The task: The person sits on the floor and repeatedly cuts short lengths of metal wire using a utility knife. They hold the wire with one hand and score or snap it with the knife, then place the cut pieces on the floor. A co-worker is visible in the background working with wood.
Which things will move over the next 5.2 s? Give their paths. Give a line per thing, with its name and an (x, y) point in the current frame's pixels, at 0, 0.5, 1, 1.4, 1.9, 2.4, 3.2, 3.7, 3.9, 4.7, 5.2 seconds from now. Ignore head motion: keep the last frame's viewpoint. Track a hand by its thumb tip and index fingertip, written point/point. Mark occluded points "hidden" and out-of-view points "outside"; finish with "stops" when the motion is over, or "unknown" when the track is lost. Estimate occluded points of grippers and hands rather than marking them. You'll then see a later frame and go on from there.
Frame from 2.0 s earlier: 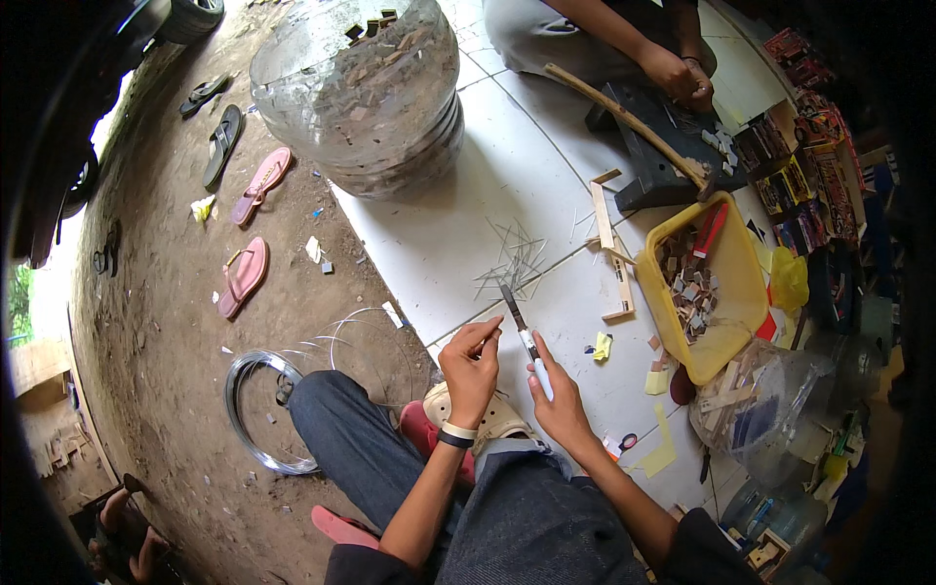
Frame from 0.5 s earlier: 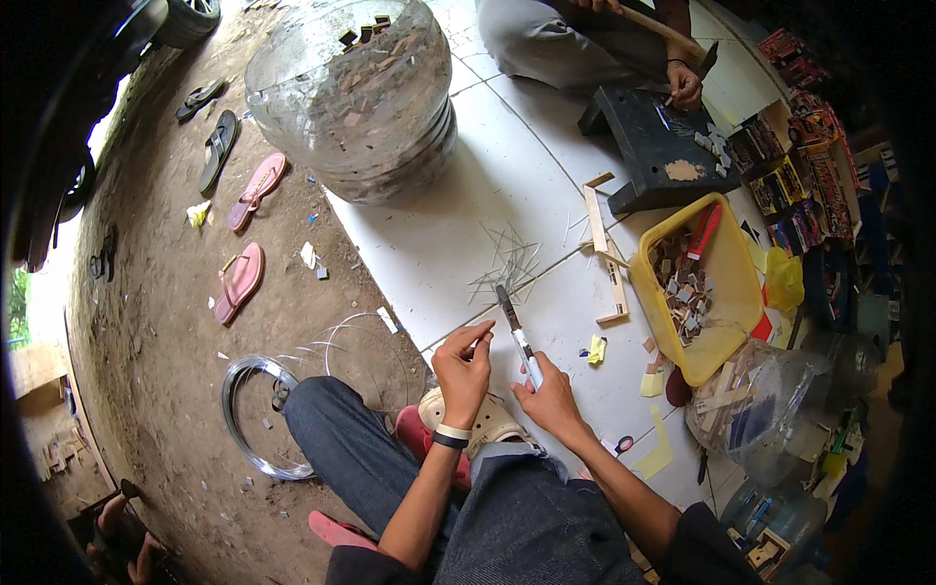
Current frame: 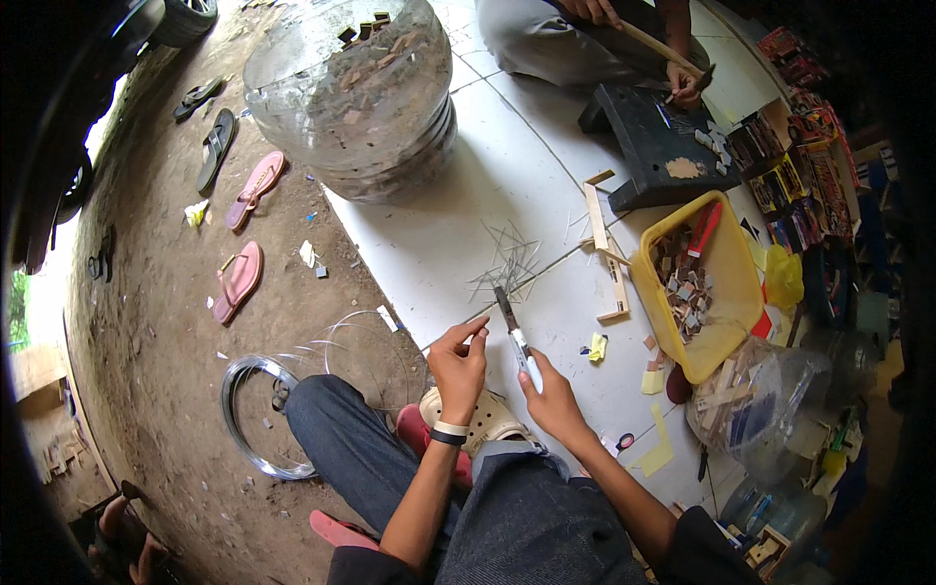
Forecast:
white-handled cutting pliers: (518, 338) (519, 334) (512, 341) (511, 343) (512, 344) (518, 334) (524, 332) (518, 337) (517, 336) (519, 335) (547, 325)
right hand: (521, 372)/(526, 348) (522, 367)/(527, 346) (519, 374)/(525, 353) (518, 375)/(524, 354) (510, 390)/(524, 377) (521, 369)/(531, 345) (527, 365)/(533, 339) (524, 372)/(529, 345) (522, 372)/(528, 353) (516, 371)/(528, 359) (539, 372)/(536, 322)

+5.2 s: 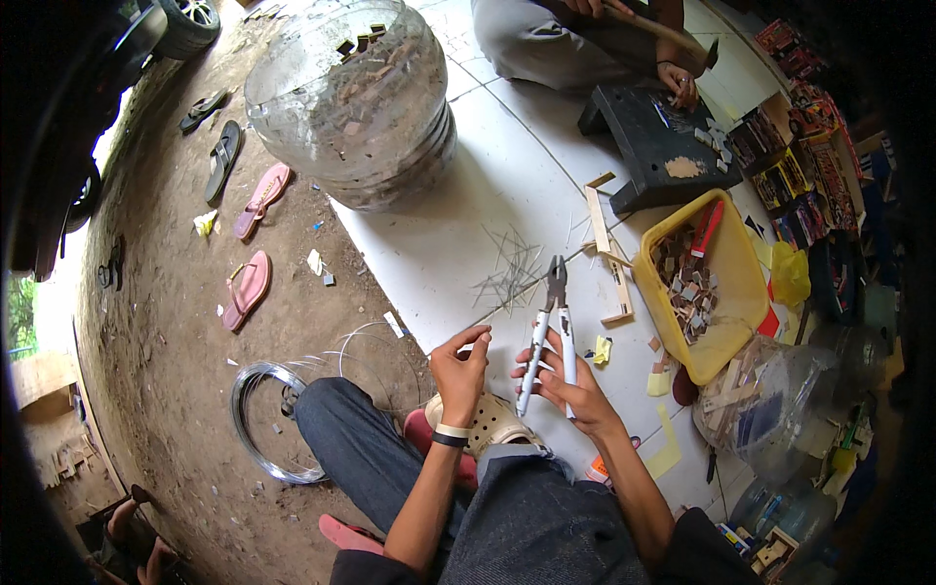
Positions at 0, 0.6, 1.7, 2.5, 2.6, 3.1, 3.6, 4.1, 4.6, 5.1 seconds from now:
white-handled cutting pliers: (550, 329) (639, 289) (526, 351) (514, 355) (514, 354) (514, 354) (514, 350) (525, 318) (515, 351) (516, 352)
left hand: (485, 335)/(485, 328) (484, 338)/(487, 327) (493, 334)/(493, 325) (494, 333)/(494, 330) (494, 333)/(494, 330) (495, 335)/(494, 328) (482, 349)/(484, 341) (468, 347)/(471, 333) (495, 334)/(495, 327) (490, 347)/(492, 328)
right hand: (541, 375)/(540, 326) (602, 358)/(610, 266) (529, 379)/(533, 347) (521, 381)/(525, 359) (521, 381)/(525, 361) (521, 377)/(527, 363) (511, 374)/(527, 375) (531, 350)/(542, 335) (520, 377)/(524, 351) (521, 377)/(525, 351)

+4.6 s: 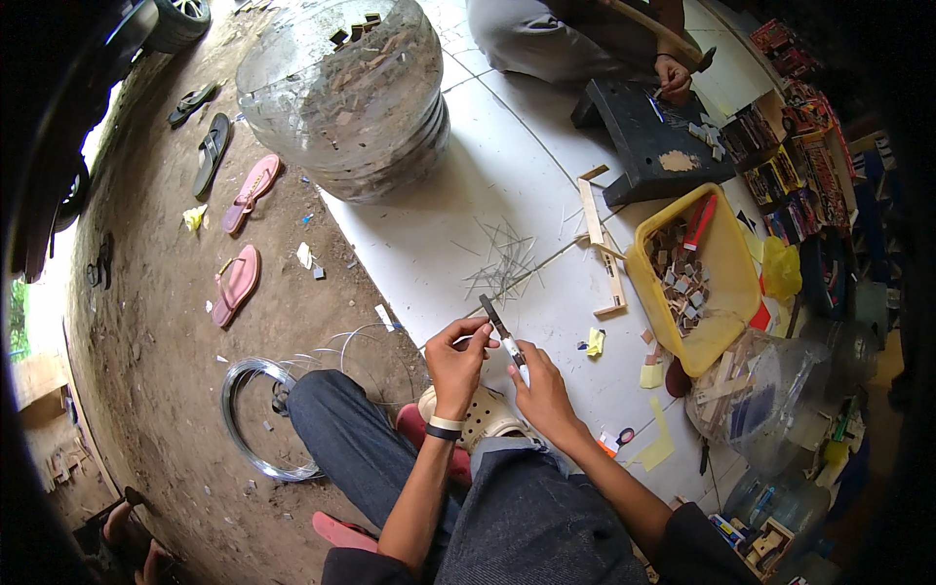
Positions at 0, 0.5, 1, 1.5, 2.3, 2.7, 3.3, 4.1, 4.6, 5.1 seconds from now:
white-handled cutting pliers: (507, 344) (509, 344) (507, 347) (506, 348) (502, 346) (523, 334) (537, 363) (544, 366) (556, 346) (556, 344)
loose strand of metal wire: (481, 325) (481, 327) (478, 326) (478, 327) (476, 325) (430, 347) (348, 426) (317, 416) (393, 514) (372, 502)
left hand: (487, 327)/(488, 320) (483, 340)/(485, 321) (480, 333)/(483, 319) (481, 331)/(484, 319) (477, 330)/(479, 319) (432, 348)/(436, 339) (338, 456)/(342, 424) (265, 435)/(274, 428) (372, 524)/(374, 518) (339, 506)/(342, 502)
right hand: (513, 370)/(517, 343) (514, 370)/(518, 343) (512, 371)/(517, 350) (511, 372)/(514, 349) (502, 372)/(516, 368) (524, 354)/(524, 347) (561, 384)/(559, 365) (569, 384)/(572, 363) (586, 370)/(585, 332) (586, 368)/(585, 326)

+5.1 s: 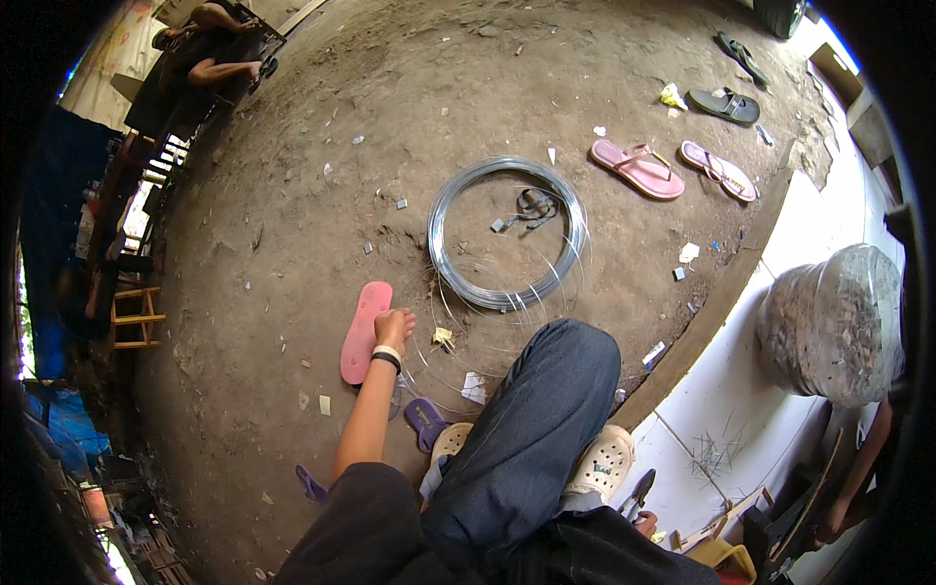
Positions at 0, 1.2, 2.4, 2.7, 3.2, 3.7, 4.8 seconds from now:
loose strand of metal wire: (417, 344) (486, 235) (429, 328) (420, 316) (394, 271) (386, 188) (414, 223)
left hand: (402, 309)/(406, 310) (479, 219)/(467, 238) (428, 344)/(432, 340) (423, 342)/(423, 334) (401, 285)/(404, 287) (373, 222)/(383, 216) (413, 249)/(421, 251)
right hand: (609, 525)/(644, 514) (636, 465)/(653, 447) (646, 455)/(655, 439) (639, 441)/(646, 425) (633, 459)/(643, 444) (633, 448)/(642, 432) (545, 293)/(545, 300)

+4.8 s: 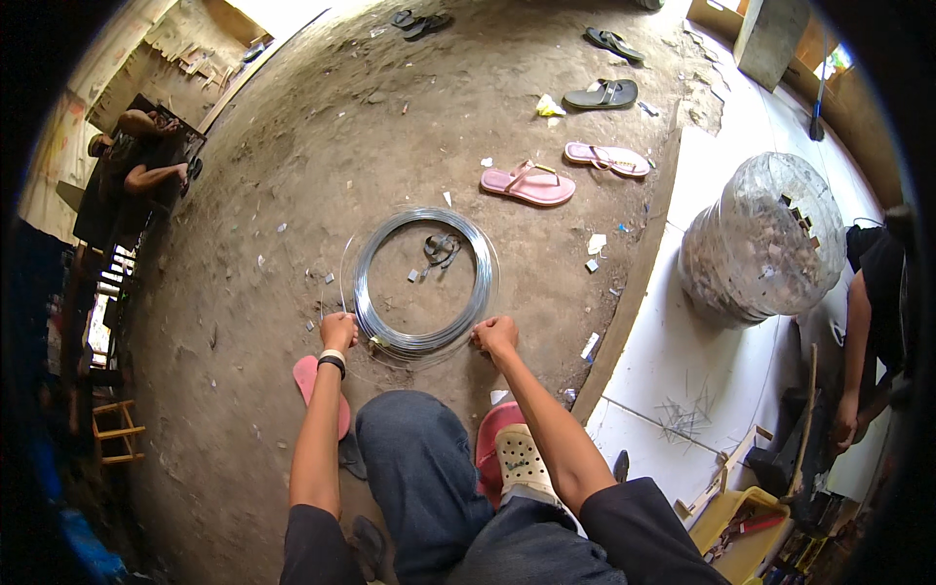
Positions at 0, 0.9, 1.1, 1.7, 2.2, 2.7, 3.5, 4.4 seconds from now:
loose strand of metal wire: (342, 292) (538, 280) (512, 300) (517, 286) (528, 336) (558, 315) (549, 268) (534, 271)
left hand: (347, 316)/(356, 317) (340, 295)/(345, 294) (343, 302)/(348, 300) (355, 291)/(356, 294) (350, 286)/(348, 283) (337, 282)/(336, 283) (334, 276)/(335, 275) (503, 220)/(516, 238)
right hand: (476, 325)/(478, 331) (529, 306)/(523, 295) (509, 309)/(509, 297) (488, 293)/(490, 297) (491, 267)/(487, 269) (543, 282)/(537, 271) (560, 287)/(553, 267) (617, 311)/(608, 307)

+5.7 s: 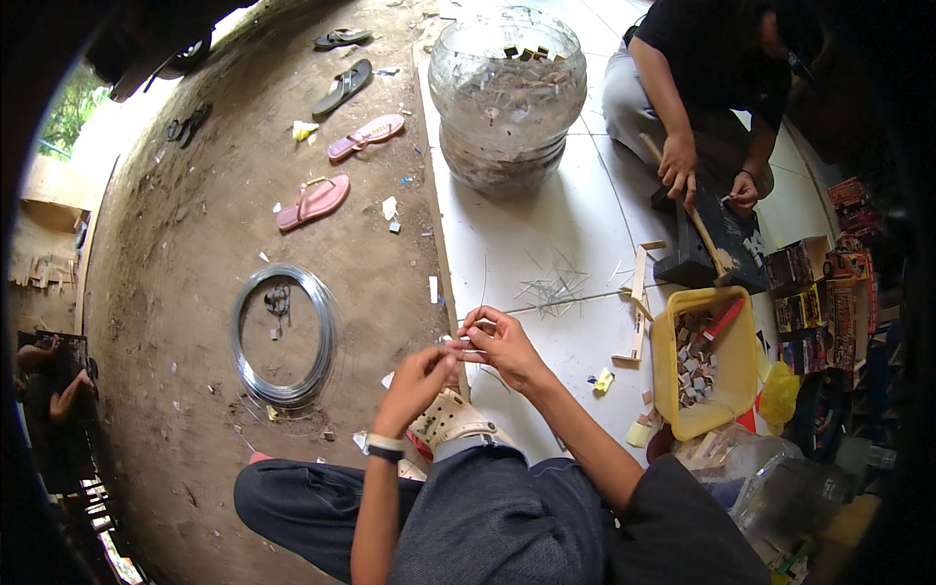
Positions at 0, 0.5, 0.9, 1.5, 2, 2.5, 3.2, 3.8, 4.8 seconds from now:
loose strand of metal wire: (471, 339) (520, 331) (511, 325) (496, 348) (497, 357) (502, 357) (479, 346) (384, 370) (494, 375)
small orange and white box: hidden hidden hidden hidden (591, 468) (594, 487) hidden hidden hidden
left hand: (454, 369)/(455, 363) (513, 336)/(515, 328) (496, 343)/(504, 342) (481, 354)/(490, 353) (456, 351)/(463, 349) (455, 348)/(462, 348) (442, 357)/(442, 308) (401, 355)/(382, 372) (356, 361)/(345, 357)
right hand: (468, 328)/(466, 324) (527, 316)/(526, 308) (533, 278)/(535, 272) (583, 223)/(586, 221) (611, 404)/(603, 393) (593, 495)/(599, 473) (594, 526)/(593, 520) (486, 411)/(467, 412) (447, 429)/(444, 430)

